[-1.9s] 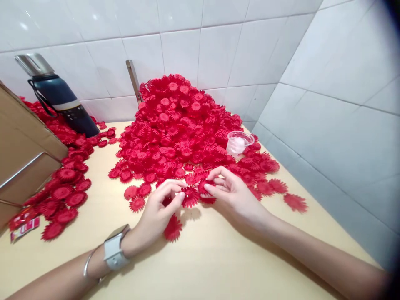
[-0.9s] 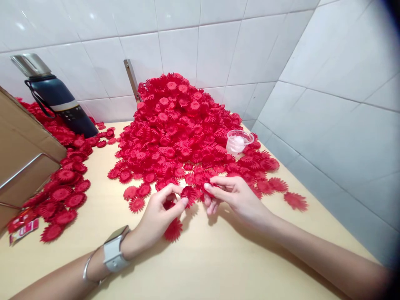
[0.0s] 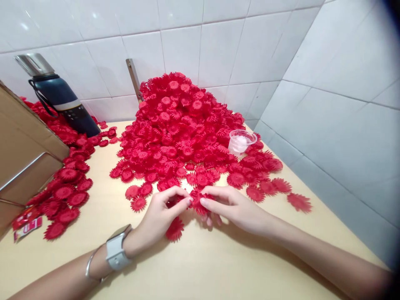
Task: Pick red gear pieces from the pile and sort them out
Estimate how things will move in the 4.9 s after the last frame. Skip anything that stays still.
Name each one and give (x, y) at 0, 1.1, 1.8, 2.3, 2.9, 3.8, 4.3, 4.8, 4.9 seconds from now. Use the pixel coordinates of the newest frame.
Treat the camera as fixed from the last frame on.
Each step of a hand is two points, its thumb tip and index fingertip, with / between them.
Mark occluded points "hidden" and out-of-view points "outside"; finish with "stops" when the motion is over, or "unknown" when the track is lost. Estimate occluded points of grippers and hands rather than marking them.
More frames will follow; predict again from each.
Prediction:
red gear piece: (198, 202) (191, 198) (195, 196) (200, 197) (202, 211) (203, 220) stops
red gear piece: (202, 205) hidden hidden hidden hidden (189, 211) (190, 210) (193, 233) (193, 233)
left hand: (191, 200)/(192, 203) (188, 199)/(187, 192) (190, 195)/(188, 214) (197, 206)/(198, 203) (196, 208)/(198, 210) (188, 197)/(189, 205) (189, 199)/(188, 201) (197, 209)/(201, 210) (198, 212)/(201, 216)
right hand: (199, 200)/(201, 214) (203, 201)/(200, 203) (200, 195)/(202, 194) (198, 198)/(209, 214) (196, 204)/(212, 222) (204, 193)/(220, 212) (214, 179)/(227, 202) (198, 205)/(215, 223) (196, 209)/(217, 224)

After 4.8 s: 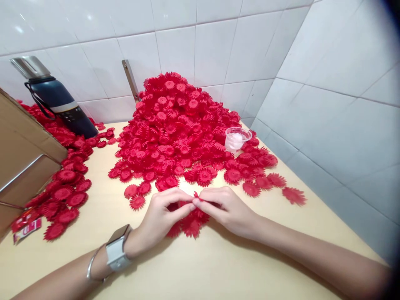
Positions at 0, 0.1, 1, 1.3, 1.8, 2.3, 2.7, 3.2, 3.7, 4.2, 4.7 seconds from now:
red gear piece: (194, 200) (194, 203) (187, 200) (183, 206) stops
red gear piece: hidden hidden (195, 198) (199, 193) (199, 191) (221, 171) (195, 197) (209, 175) (199, 197) stops
red gear piece: hidden hidden hidden hidden hidden hidden hidden (167, 196) (165, 197) (188, 197) (191, 196)
left hand: (194, 205)/(198, 206) (195, 207)/(198, 211) (185, 195)/(186, 201) (179, 190)/(179, 196) (179, 186)/(177, 193) (167, 180)/(165, 185) (192, 203)/(194, 200) (185, 193)/(182, 203) (167, 193)/(181, 185) (189, 196)/(182, 184) (190, 201)/(193, 205)
right hand: (195, 201)/(212, 218) (193, 204)/(214, 219) (198, 198)/(214, 215) (203, 190)/(216, 204) (205, 188)/(217, 203) (220, 171)/(232, 183) (196, 199)/(216, 212) (210, 170)/(225, 186) (211, 175)/(210, 173) (198, 199)/(200, 206) (194, 203)/(201, 210)

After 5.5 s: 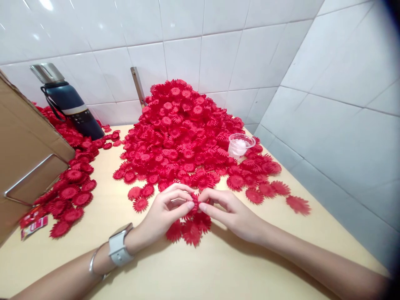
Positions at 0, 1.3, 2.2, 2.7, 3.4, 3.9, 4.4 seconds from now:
red gear piece: (194, 203) (190, 191) (186, 185) (184, 185) (185, 186) (185, 191) (200, 199)
red gear piece: hidden hidden hidden (211, 180) (220, 174) (222, 195) (210, 207)
left hand: (193, 204)/(196, 209) (187, 194)/(186, 199) (183, 189)/(185, 190) (182, 187)/(183, 190) (183, 187)/(182, 192) (183, 190)/(185, 194) (196, 207)/(197, 214)
right hand: (200, 206)/(200, 215) (213, 193)/(217, 198) (208, 186)/(211, 192) (208, 187)/(207, 182) (216, 169)/(213, 179) (211, 177)/(230, 207) (200, 193)/(226, 205)

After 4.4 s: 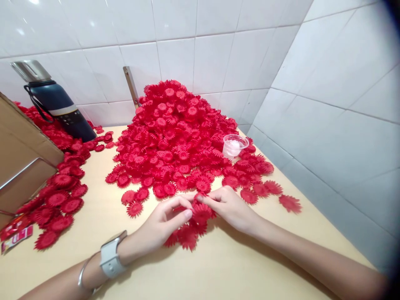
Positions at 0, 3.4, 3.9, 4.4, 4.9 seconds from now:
red gear piece: (206, 209) (216, 223) stops
left hand: (192, 211)/(193, 218) (213, 203)/(216, 205) (196, 181)/(200, 187) (195, 185)/(199, 189) (197, 188)/(201, 188)
right hand: (196, 196)/(222, 208) (209, 197)/(190, 194) (201, 184)/(201, 189) stops

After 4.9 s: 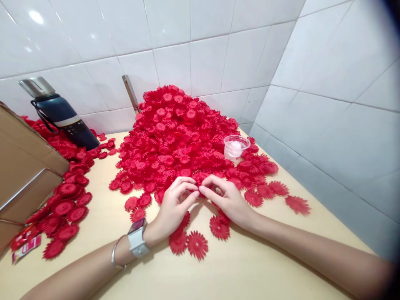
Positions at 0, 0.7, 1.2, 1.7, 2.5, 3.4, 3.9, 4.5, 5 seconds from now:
red gear piece: (199, 187) (198, 184) (198, 186) (205, 182) (211, 181) (193, 194) (178, 184) (186, 185) (195, 190)
left hand: (198, 192)/(202, 193) (195, 189)/(198, 191) (197, 191)/(199, 195) (181, 183)/(183, 188) (200, 204)/(203, 210) (204, 200)/(203, 195) (184, 181)/(186, 181) (191, 187)/(197, 182) (199, 198)/(202, 187)
right hand: (201, 188)/(202, 194) (202, 188)/(202, 196) (203, 191)/(202, 200) (215, 180)/(217, 187) (209, 181)/(218, 188) (200, 191)/(210, 206) (205, 183)/(209, 184) (207, 180)/(218, 186) (201, 194)/(202, 200)

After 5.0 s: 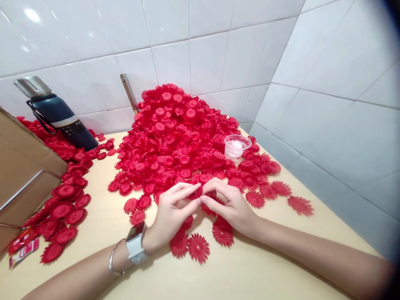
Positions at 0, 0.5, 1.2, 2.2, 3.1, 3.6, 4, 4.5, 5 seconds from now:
red gear piece: (196, 192) (201, 194) (195, 191) (208, 186) (200, 193) (192, 186) (193, 185) (201, 194) (202, 195)
left hand: (200, 200)/(203, 188) (200, 199)/(203, 197) (191, 192)/(192, 198) (199, 202)/(204, 206) (198, 196)/(200, 198) (190, 188)/(194, 182) (190, 189)/(186, 177) (197, 200)/(198, 187) (197, 200)/(200, 192)
right hand: (202, 196)/(203, 202) (202, 194)/(205, 201) (211, 190)/(215, 197) (208, 184)/(213, 187) (203, 194)/(198, 186) (210, 181)/(206, 176) (208, 185)/(205, 180) (202, 194)/(202, 201) (204, 190)/(205, 199)

